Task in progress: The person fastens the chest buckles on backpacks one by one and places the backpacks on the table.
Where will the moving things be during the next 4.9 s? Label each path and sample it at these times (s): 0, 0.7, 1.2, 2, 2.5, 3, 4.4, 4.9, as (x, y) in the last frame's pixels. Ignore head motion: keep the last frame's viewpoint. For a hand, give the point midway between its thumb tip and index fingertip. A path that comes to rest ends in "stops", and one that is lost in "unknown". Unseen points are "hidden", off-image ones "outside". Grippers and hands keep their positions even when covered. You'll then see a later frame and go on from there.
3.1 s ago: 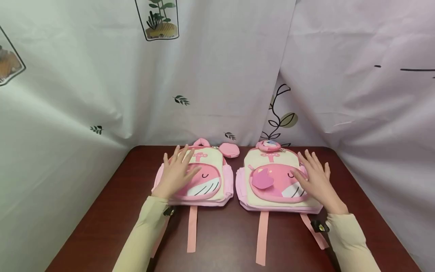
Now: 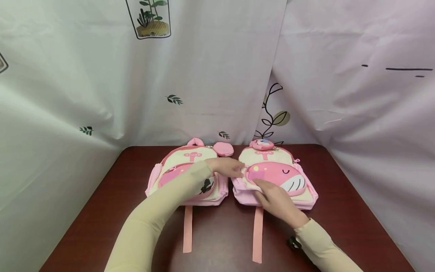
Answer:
pink whale backpack: (273, 177) (275, 174) (268, 172) (266, 167) (265, 162) (265, 162) (270, 163) (270, 162)
left hand: (242, 171) (241, 161) (243, 155) (251, 135) (257, 127) (258, 125) (262, 125) (267, 127)
right hand: (252, 188) (272, 176) (279, 172) (282, 161) (273, 158) (277, 154) (284, 150) (287, 149)

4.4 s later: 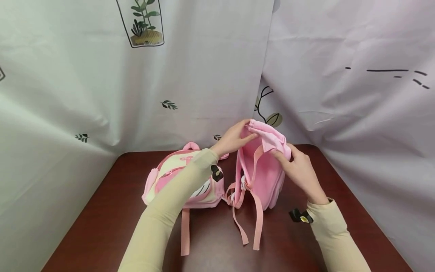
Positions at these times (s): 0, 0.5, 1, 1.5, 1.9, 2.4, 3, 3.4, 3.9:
pink whale backpack: (262, 162) (262, 162) (262, 162) (262, 163) (262, 163) (263, 163) (266, 167) (267, 169) (265, 172)
left hand: (254, 126) (259, 128) (257, 129) (253, 128) (255, 132) (261, 144) (272, 158) (277, 165) (275, 174)
right hand: (275, 150) (278, 149) (280, 149) (280, 150) (282, 151) (288, 153) (297, 165) (299, 171) (295, 178)

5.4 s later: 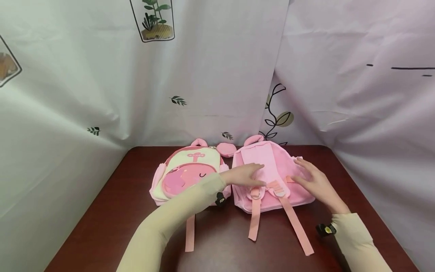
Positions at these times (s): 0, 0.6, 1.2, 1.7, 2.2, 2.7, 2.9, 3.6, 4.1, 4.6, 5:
left hand: (263, 175) (261, 188) (261, 180) (260, 178) (253, 175) (255, 175) (254, 174) (251, 171) (253, 169) (250, 169) (248, 171)
right hand: (292, 171) (284, 184) (287, 180) stops

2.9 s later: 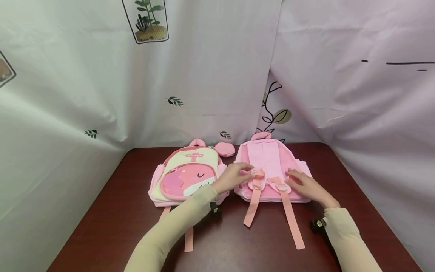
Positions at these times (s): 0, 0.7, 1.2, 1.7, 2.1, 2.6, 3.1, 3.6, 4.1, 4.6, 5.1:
left hand: (252, 173) (249, 170) (250, 168) (247, 168) (246, 170) (247, 169) (255, 166) (262, 165) (268, 166) stops
right hand: (286, 179) (281, 176) (266, 184) (264, 187) (272, 184) (282, 177) (282, 170) (280, 166) stops

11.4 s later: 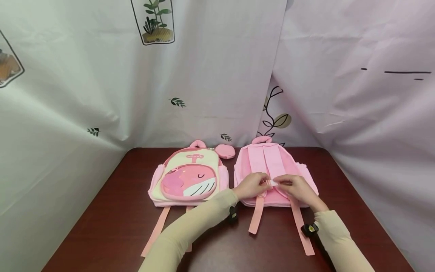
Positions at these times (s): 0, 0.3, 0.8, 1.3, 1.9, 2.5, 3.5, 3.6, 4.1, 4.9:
left hand: (270, 186) (269, 186) (248, 181) (211, 175) (190, 184) (192, 190) (194, 196) stops
right hand: (274, 186) (270, 184) (260, 179) (241, 175) (229, 180) (224, 189) (219, 194) (219, 195) (219, 197) (219, 194)

